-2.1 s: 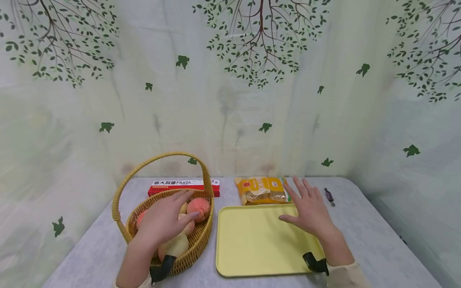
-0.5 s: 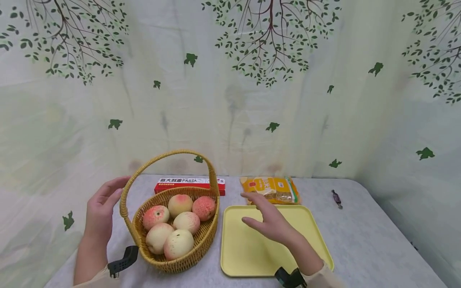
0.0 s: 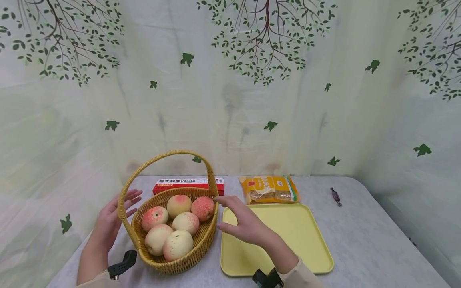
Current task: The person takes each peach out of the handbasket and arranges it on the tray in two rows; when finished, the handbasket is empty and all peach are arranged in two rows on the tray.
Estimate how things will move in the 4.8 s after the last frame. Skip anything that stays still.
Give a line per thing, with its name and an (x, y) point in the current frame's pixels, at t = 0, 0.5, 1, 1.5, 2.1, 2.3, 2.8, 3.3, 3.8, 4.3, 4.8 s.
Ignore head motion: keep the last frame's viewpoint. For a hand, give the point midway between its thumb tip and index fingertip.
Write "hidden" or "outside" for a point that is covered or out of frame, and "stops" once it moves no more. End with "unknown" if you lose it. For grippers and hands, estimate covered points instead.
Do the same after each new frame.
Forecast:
pink and cream peach: (178, 245) (178, 245) (178, 245) (178, 245) (177, 247) (177, 247) (180, 238) (190, 228) (207, 212) (225, 205) (231, 205)
left hand: (129, 195) (141, 203) stops
right hand: (209, 212) (185, 224) (173, 236) (168, 242) (163, 245) (164, 244) (170, 235) (184, 220) (201, 206) (216, 200) (222, 201)

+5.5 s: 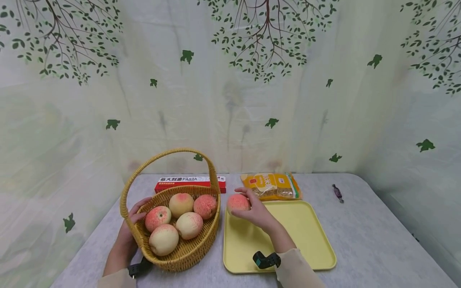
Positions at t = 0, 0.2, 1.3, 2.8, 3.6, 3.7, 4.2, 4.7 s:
pink and cream peach: (238, 206) (239, 206) (238, 210) stops
right hand: (227, 200) (226, 202) (226, 208) (226, 209) (226, 214) (226, 214) (229, 212) (229, 209)

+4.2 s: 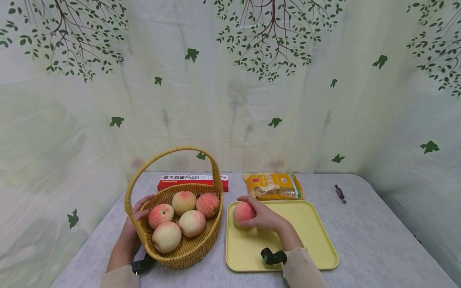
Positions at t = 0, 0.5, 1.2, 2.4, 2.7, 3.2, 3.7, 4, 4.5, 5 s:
right hand: (232, 211) (232, 207) (221, 196) (188, 216) (185, 220) (184, 222) (184, 226) (185, 226) (185, 224) (185, 221)

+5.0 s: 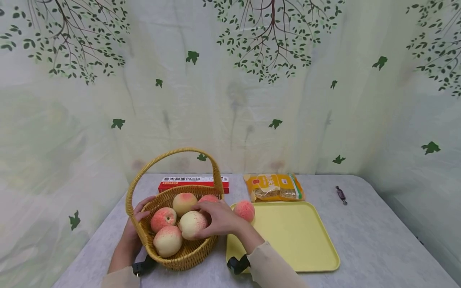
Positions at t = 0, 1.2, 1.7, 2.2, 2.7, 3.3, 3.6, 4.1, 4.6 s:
pink and cream peach: (193, 225) (207, 219) (222, 216) (233, 209) (241, 204) (248, 202) (252, 199) (261, 198) (263, 203)
right hand: (185, 222) (200, 215) (214, 212) (224, 205) (232, 200) (239, 198) (243, 194) (251, 193) (252, 198)

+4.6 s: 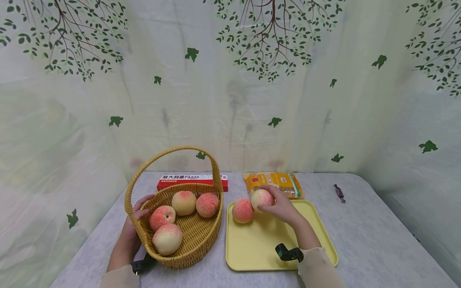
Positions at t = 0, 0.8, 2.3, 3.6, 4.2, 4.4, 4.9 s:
pink and cream peach: (262, 201) (266, 207) stops
right hand: (251, 196) (254, 204) (252, 204) (257, 204) (255, 204) stops

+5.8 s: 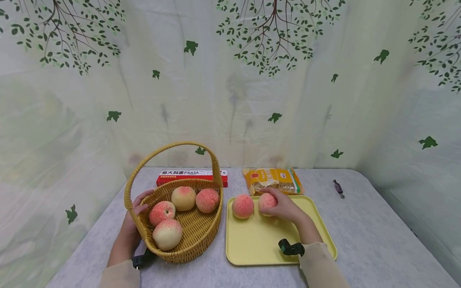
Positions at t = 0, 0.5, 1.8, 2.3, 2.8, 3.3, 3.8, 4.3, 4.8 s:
right hand: (253, 200) (252, 199) (244, 188) (233, 192) (223, 200) (213, 209) (209, 212) (204, 216) (192, 220)

